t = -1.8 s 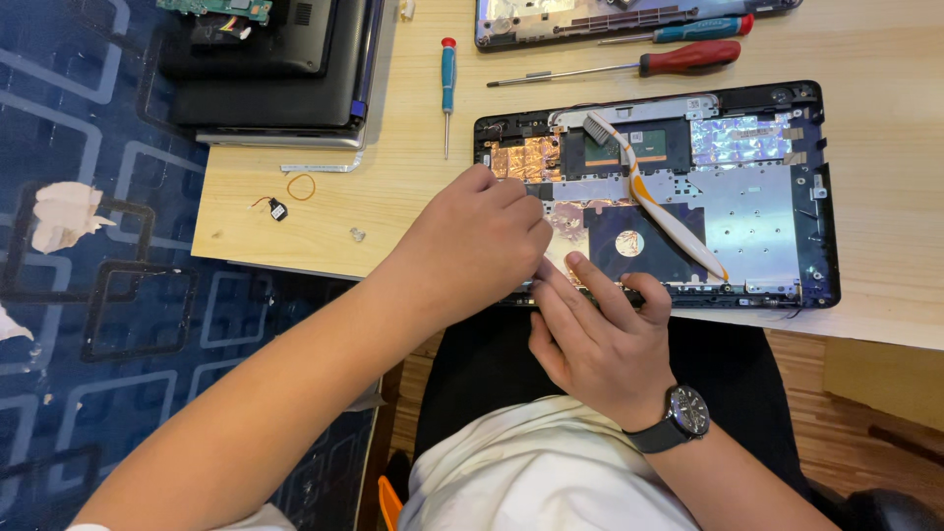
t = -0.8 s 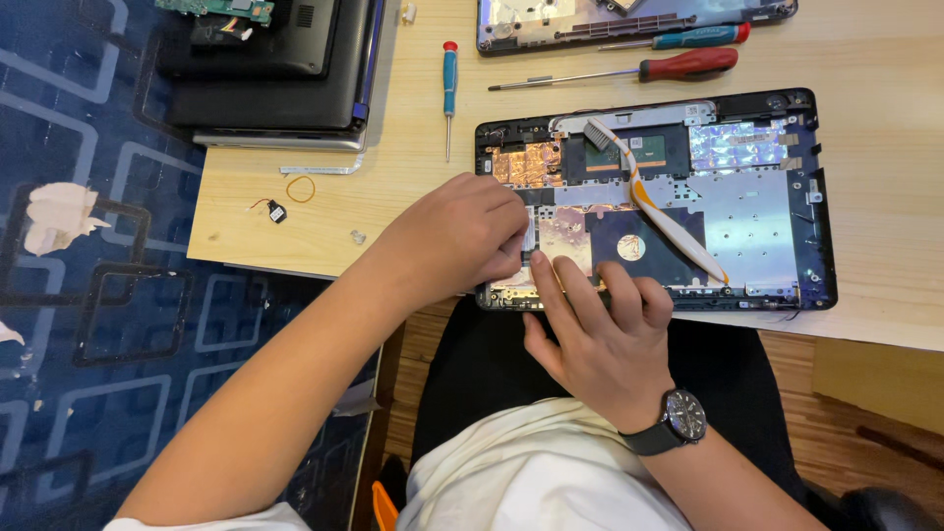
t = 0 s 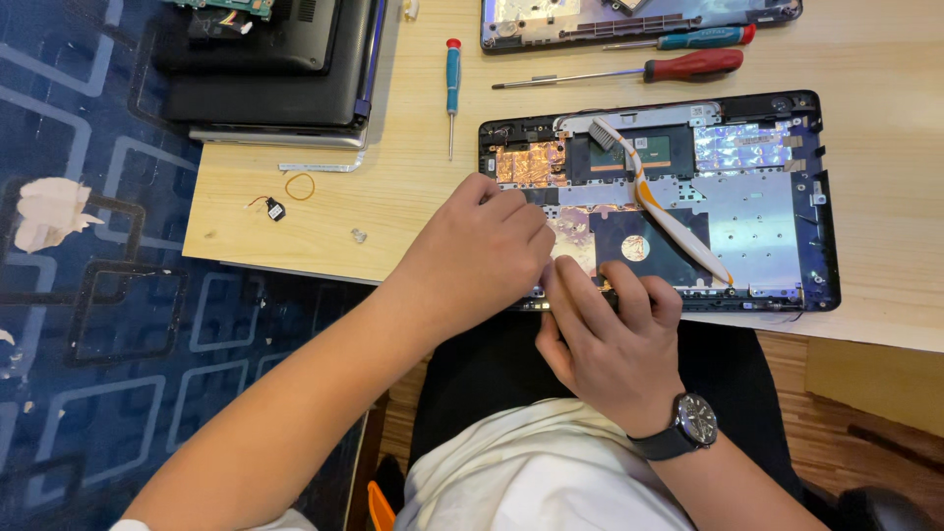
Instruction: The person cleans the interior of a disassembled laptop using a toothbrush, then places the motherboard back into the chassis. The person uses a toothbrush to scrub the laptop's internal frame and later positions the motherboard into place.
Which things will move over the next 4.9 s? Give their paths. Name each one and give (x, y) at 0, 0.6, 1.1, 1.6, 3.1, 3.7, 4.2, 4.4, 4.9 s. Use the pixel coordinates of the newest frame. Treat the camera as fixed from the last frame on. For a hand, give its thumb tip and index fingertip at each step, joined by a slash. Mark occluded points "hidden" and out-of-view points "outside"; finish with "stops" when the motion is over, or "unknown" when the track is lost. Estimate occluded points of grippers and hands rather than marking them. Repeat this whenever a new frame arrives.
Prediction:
left hand: (538, 236)/(530, 239) (535, 248)/(524, 245) (505, 209)/(497, 213) (534, 242)/(526, 250) (513, 228)/(508, 259) (530, 234)/(510, 239) (526, 264)/(526, 243) (532, 260)/(520, 243) (523, 239)/(515, 241)
right hand: (556, 309)/(549, 273) (564, 309)/(544, 266) (563, 308)/(545, 264) (562, 308)/(554, 275) (555, 301)/(539, 267) (545, 301)/(533, 256) (547, 303)/(537, 266) (545, 306)/(538, 273) (522, 313)/(526, 257)

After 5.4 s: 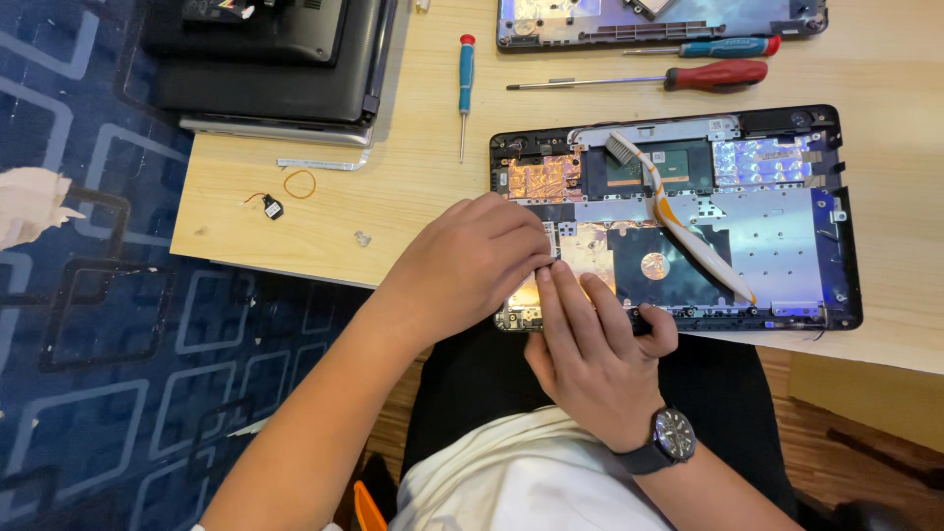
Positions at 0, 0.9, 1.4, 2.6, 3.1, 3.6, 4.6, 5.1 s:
white and orange toothbrush: (673, 223) (673, 223) (673, 223) (673, 223) (673, 223) (673, 223) (678, 228) (583, 327)
small white label sticker: (550, 240) (461, 214) (406, 197) (452, 238) (451, 237) (451, 237) hidden hidden
right hand: (544, 322)/(544, 277) (517, 325)/(546, 276) (535, 315)/(541, 279) (534, 314)/(540, 278) (536, 314)/(539, 277) (541, 316)/(541, 276) (688, 260)/(698, 243) (616, 362)/(614, 300)

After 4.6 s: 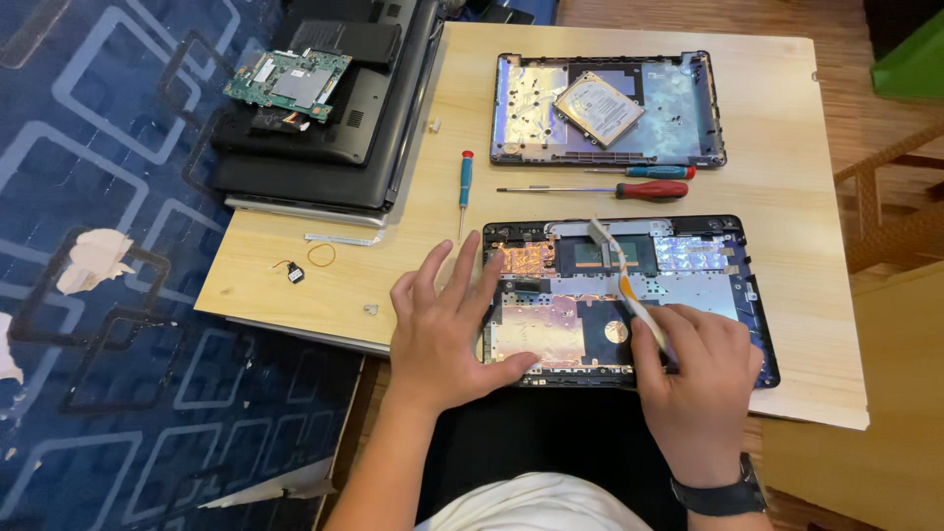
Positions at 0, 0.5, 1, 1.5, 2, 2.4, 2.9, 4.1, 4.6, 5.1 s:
white and orange toothbrush: (631, 301) (560, 383) (630, 360) (572, 367) (854, 332) (825, 324) (795, 326) (750, 331) (723, 342) (670, 304)
left hand: (536, 359)/(503, 256) (541, 395)/(496, 253) (538, 393)/(534, 302) (540, 381)/(522, 329) (533, 380)/(541, 318) (544, 360)/(542, 294) (554, 356)/(553, 286) (557, 352)/(550, 274) (563, 376)/(559, 282) (562, 374)/(559, 282)
right hand: (641, 327)/(647, 314) (588, 416)/(584, 359) (632, 394)/(629, 346) (589, 400)/(577, 352) (837, 366)/(863, 316) (829, 342)/(843, 313) (806, 345)/(804, 318) (769, 351)/(758, 326) (732, 368)/(728, 330) (679, 330)/(675, 297)

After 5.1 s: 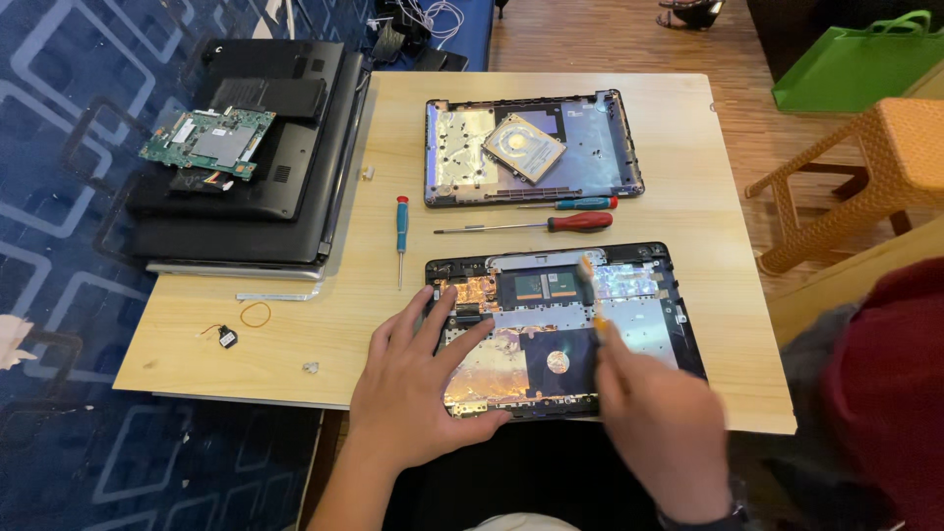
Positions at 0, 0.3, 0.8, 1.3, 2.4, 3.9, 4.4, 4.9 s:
white and orange toothbrush: (603, 333) (634, 316) (543, 344) (541, 326) (480, 340) (771, 307) hidden hidden
left hand: (506, 417)/(494, 324) (504, 417)/(495, 326) (503, 415)/(493, 323) (498, 412)/(466, 376) (495, 403)/(469, 369) (430, 365)/(417, 345) (444, 341)/(419, 269) (457, 329)/(426, 259)
right hand: (614, 359)/(608, 326) (627, 349)/(622, 313) (560, 370)/(549, 333) (546, 353)/(543, 318) (493, 369)/(476, 332) (773, 335)/(774, 332) unknown

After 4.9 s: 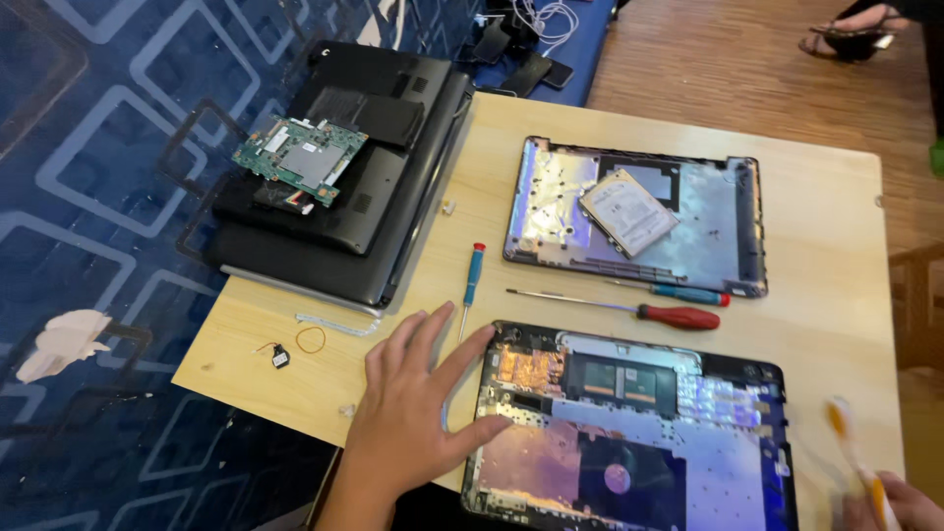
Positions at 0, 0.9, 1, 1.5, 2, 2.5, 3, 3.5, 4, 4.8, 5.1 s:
left hand: (506, 421)/(488, 330) (494, 433)/(481, 349) (492, 435)/(481, 351) (493, 430)/(482, 350) (485, 426)/(474, 349) (474, 418)/(465, 359) (456, 413)/(459, 376) (496, 370)/(501, 335) (501, 370)/(495, 363) (516, 422)/(509, 379) (433, 413)/(425, 386)

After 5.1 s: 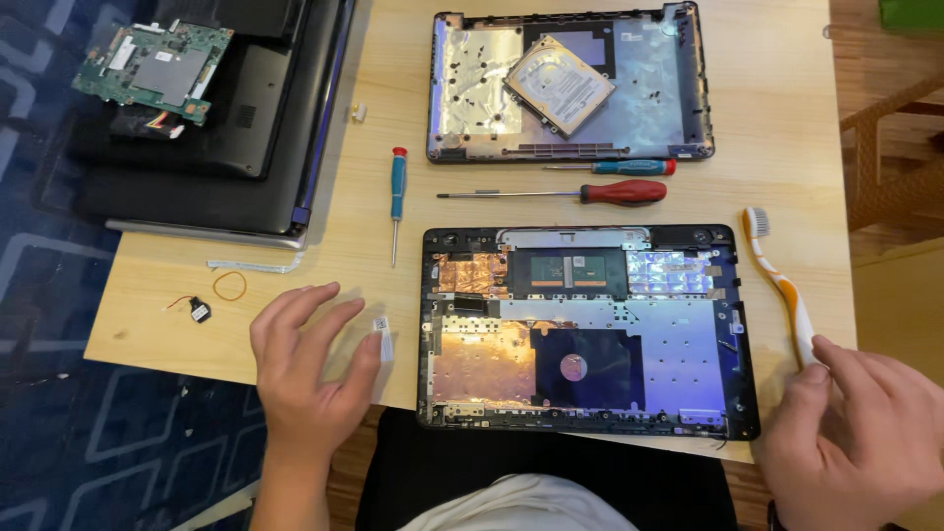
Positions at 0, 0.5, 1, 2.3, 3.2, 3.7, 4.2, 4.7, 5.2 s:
green motherboard: (155, 68) (155, 68) (160, 55) (501, 369) (530, 342) (492, 410) (359, 493) (461, 380) (460, 376)
left hand: (375, 332)/(363, 306) (186, 195)/(102, 149) (219, 91)/(85, 14) (474, 481)/(452, 387) (427, 343)/(431, 299) (539, 530)/(497, 442) outside/(363, 409) (509, 481)/(426, 343) (503, 478)/(407, 339)
right hand: (831, 358)/(824, 339) (809, 346)/(810, 322) (799, 377)/(812, 337) (556, 406)/(556, 340) (582, 392)/(580, 342) (529, 496)/(538, 412) (542, 493)/(527, 438) (526, 330)/(481, 315) (503, 322)/(487, 321)

